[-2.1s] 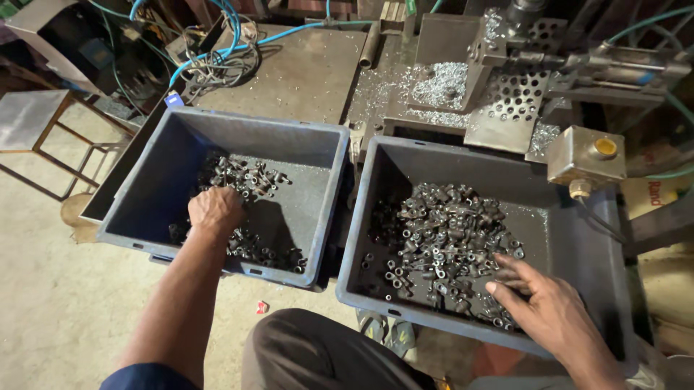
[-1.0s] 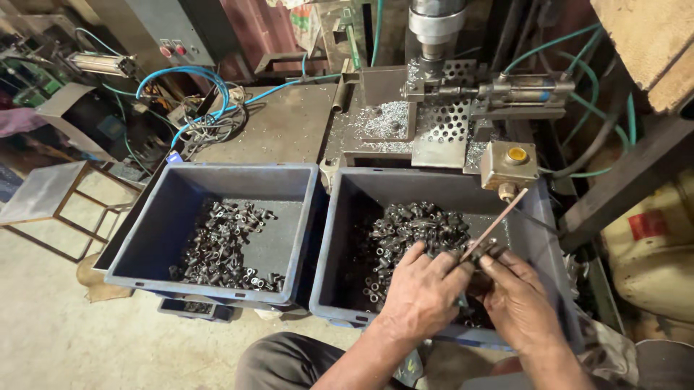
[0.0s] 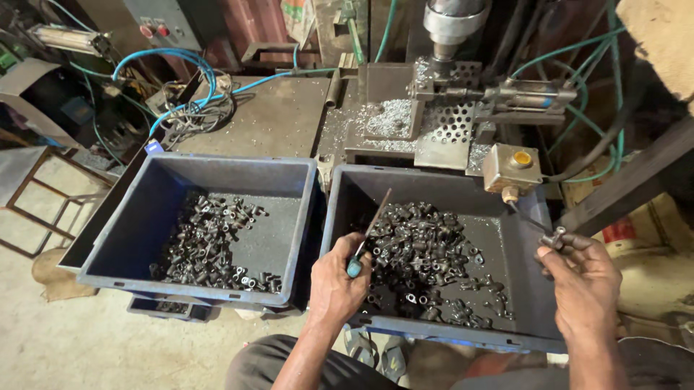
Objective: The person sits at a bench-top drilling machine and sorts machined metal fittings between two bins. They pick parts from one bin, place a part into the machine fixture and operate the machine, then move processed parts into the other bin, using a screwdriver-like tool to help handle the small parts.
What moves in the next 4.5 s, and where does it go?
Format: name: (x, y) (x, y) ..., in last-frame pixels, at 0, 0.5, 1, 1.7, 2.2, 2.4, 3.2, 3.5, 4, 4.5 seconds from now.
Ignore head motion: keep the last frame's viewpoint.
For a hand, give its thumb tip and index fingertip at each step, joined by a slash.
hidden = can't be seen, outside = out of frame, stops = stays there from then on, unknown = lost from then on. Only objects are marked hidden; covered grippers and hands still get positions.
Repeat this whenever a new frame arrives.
thin metal tool with teal handle: (367, 235) (368, 182) (430, 90) (368, 197) (379, 199) (378, 200) (377, 198) (376, 198) (374, 201) (371, 203)
small metal eye fitting: (554, 238) (541, 235) (533, 233) (526, 231) (451, 115) (452, 95) (442, 91) stops
left hand: (367, 255)/(361, 237) (367, 191)/(363, 184) (407, 94)/(411, 91) (362, 207)/(359, 197) (371, 209)/(371, 199) stops
right hand: (542, 251)/(557, 238) (540, 247)/(541, 242) (530, 249)/(529, 242) (528, 246)/(526, 235) (465, 119)/(465, 118) (467, 101)/(469, 101) (518, 163)/(536, 158) (458, 228)/(467, 193) outside unknown

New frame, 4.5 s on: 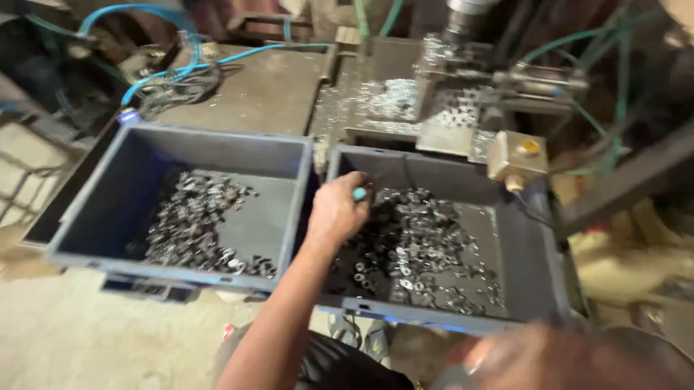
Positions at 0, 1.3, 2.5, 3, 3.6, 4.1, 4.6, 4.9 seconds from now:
thin metal tool with teal handle: (370, 185) (221, 201) (246, 182) (432, 214) (369, 238) (405, 140) (449, 77) (375, 141)
small metal eye fitting: hidden hidden (278, 209) (469, 253) (538, 232) (532, 226) stops
left hand: (368, 193)/(366, 178) (220, 224)/(216, 226) (280, 201)/(273, 195) (457, 249)/(448, 245) (386, 267)/(378, 253) (398, 152)/(400, 137) (423, 81)/(421, 83) (369, 153)/(369, 145)

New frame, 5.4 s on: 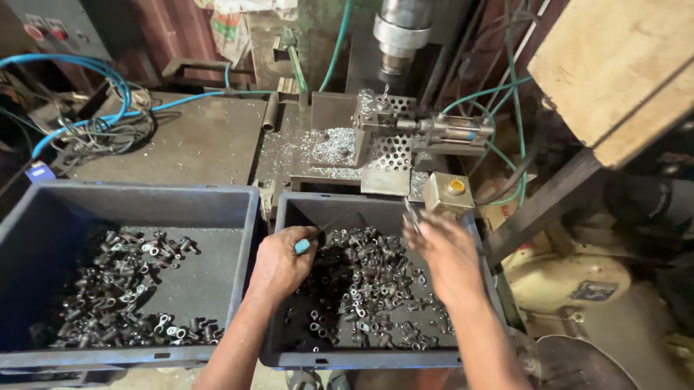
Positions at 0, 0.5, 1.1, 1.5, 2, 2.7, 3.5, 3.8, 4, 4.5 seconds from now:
thin metal tool with teal handle: (319, 232) (321, 234) (321, 232) (319, 226) (220, 220) (186, 280) (197, 238) (368, 254) (372, 255) (383, 261)
small metal eye fitting: (412, 217) (392, 127) (383, 123) stops
small metal eye fitting: hidden hidden hidden hidden hidden hidden (236, 255) (397, 288) (409, 289) (413, 290)
left hand: (313, 242)/(314, 231) (314, 244)/(318, 233) (314, 244)/(317, 231) (316, 237)/(314, 225) (228, 241)/(222, 231) (186, 303)/(186, 304) (239, 267)/(232, 259) (390, 293)/(385, 282) (397, 291)/(395, 288) (404, 294)/(405, 283)
right hand: (425, 228)/(419, 215) (406, 130)/(410, 132) (432, 179)/(440, 166) (437, 244)/(451, 220) (439, 268)/(445, 253) (440, 270)/(447, 253) (427, 280)/(429, 261) (399, 303)/(396, 273) (402, 301)/(399, 281) (422, 289)/(406, 276)

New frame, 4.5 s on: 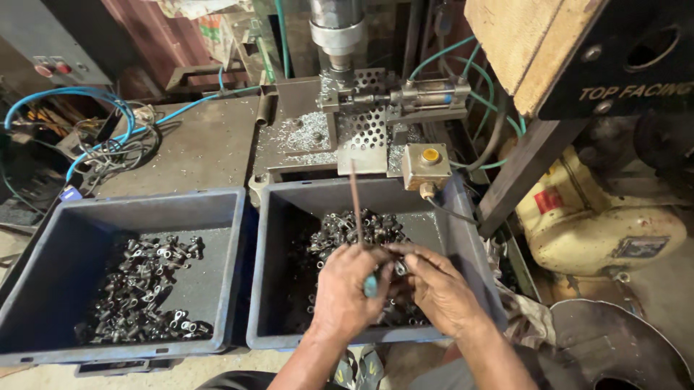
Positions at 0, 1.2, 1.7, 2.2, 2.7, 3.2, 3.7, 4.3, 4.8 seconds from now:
thin metal tool with teal handle: (361, 238) (308, 188) (345, 106) (301, 192) (306, 209) (307, 210) (309, 209) (308, 207) (273, 211)
small metal eye fitting: (346, 99) (346, 99) (350, 96) (349, 144) hidden hidden hidden hidden hidden
small metal eye fitting: (398, 264) (462, 220) (455, 220) (453, 224) (366, 174) (359, 103) (347, 99) stops
left hand: (385, 269)/(386, 258) (313, 190)/(312, 179) (325, 108)/(322, 113) (299, 204)/(298, 193) (303, 221)/(301, 210) (304, 220)/(304, 208) (306, 221)/(306, 208) (304, 220)/(302, 207) (278, 220)/(278, 208)
right hand: (411, 262)/(395, 250) (476, 230)/(473, 224) (464, 234)/(462, 229) (464, 234)/(462, 228) (401, 177)/(398, 171) (384, 99)/(389, 102) (371, 103)/(374, 102) (428, 165)/(445, 152) (504, 219)/(472, 210)

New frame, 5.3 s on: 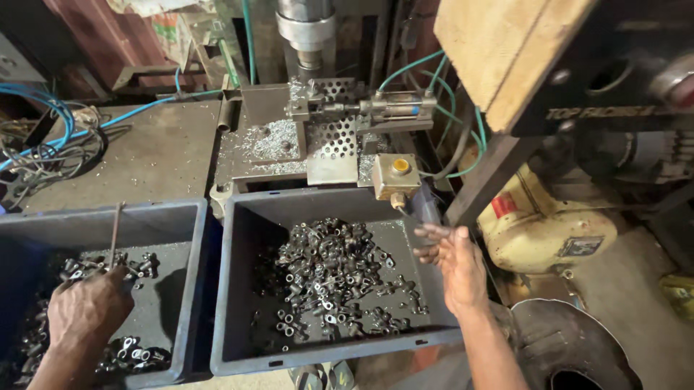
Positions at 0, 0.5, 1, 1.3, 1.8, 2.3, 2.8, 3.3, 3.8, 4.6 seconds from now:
thin metal tool with teal handle: (112, 260) (125, 296) (121, 299) (105, 294) (175, 280) (318, 312) (301, 277) (295, 181) (313, 118) (264, 221)
small metal eye fitting: hidden hidden hidden hidden (214, 291) (343, 300) (382, 269) (441, 227) (427, 228) (407, 224)
left hand: (122, 287)/(122, 282) (139, 323)/(138, 323) (134, 331)/(131, 331) (127, 331)/(118, 325) (191, 284)/(188, 272) (322, 290)/(319, 283) (319, 309)/(309, 274) (287, 204)/(288, 185) (292, 122)/(289, 125) (262, 233)/(258, 220)
right hand: (463, 230)/(429, 226) (427, 245)/(420, 234) (415, 248)/(412, 234) (407, 251)/(406, 236) (374, 274)/(373, 251) (346, 306)/(342, 277) (372, 279)/(373, 260) (437, 238)/(439, 227) (427, 240)/(426, 235) (426, 233)/(420, 223)

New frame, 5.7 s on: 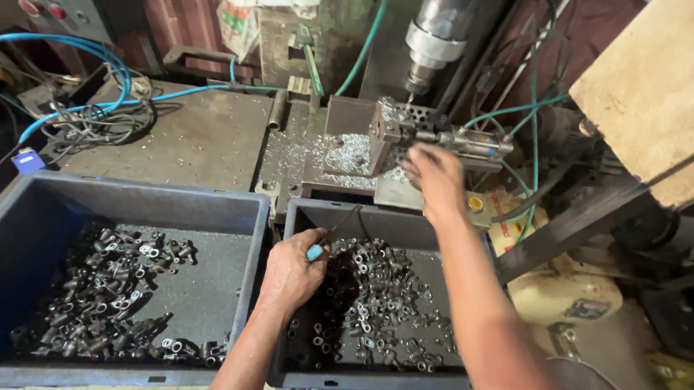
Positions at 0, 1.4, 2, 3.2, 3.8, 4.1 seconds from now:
thin metal tool with teal handle: (330, 234) (137, 240) (135, 269) (254, 271) (399, 287) (362, 295)
small metal eye fitting: hidden hidden hidden (281, 265) (417, 314) (432, 308)
left hand: (326, 246)/(325, 232) (151, 272)/(140, 274) (129, 295)/(127, 297) (283, 279)/(274, 265) (423, 334)/(416, 302) (377, 335)/(372, 304)
right hand: (415, 152)/(416, 145) (463, 297)/(468, 277) (488, 293)/(490, 274) (434, 309)/(436, 284) (424, 321)/(411, 304) (433, 311)/(427, 295)

